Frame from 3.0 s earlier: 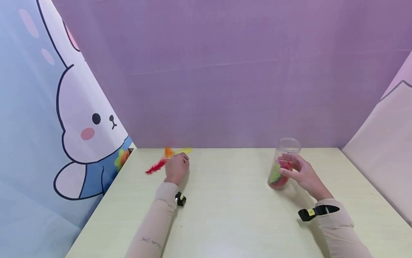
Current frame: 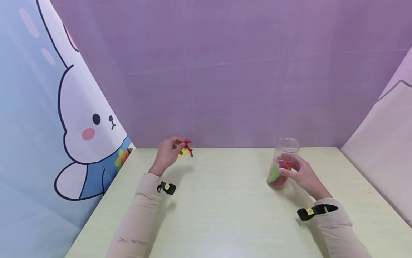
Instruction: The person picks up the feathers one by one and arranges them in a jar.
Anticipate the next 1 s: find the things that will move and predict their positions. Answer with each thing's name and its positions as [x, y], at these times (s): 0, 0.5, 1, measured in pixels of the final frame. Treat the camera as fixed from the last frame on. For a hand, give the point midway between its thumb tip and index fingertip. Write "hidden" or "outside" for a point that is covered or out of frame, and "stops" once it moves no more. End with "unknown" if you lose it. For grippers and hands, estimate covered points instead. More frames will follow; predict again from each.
red feather: [188, 147] [199, 145] [215, 140]
left hand: [184, 144] [195, 142] [210, 138]

